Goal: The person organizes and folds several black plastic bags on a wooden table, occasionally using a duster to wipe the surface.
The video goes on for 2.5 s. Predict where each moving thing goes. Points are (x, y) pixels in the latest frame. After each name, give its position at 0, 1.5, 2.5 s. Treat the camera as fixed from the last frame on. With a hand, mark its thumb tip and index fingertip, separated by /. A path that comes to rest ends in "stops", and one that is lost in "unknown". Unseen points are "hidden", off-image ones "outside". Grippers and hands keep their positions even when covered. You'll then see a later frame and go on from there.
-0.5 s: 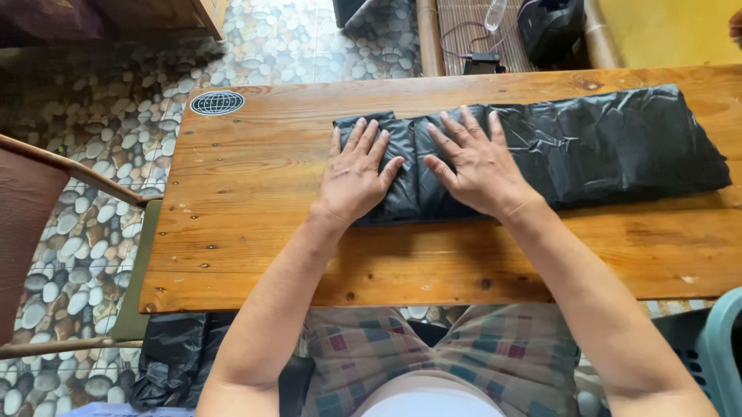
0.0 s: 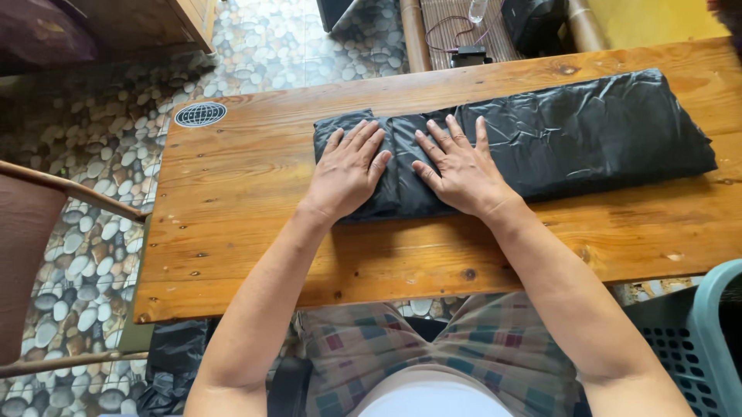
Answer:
right hand: (413, 167)/(416, 136) (394, 209)/(403, 195) (391, 212)/(390, 197)

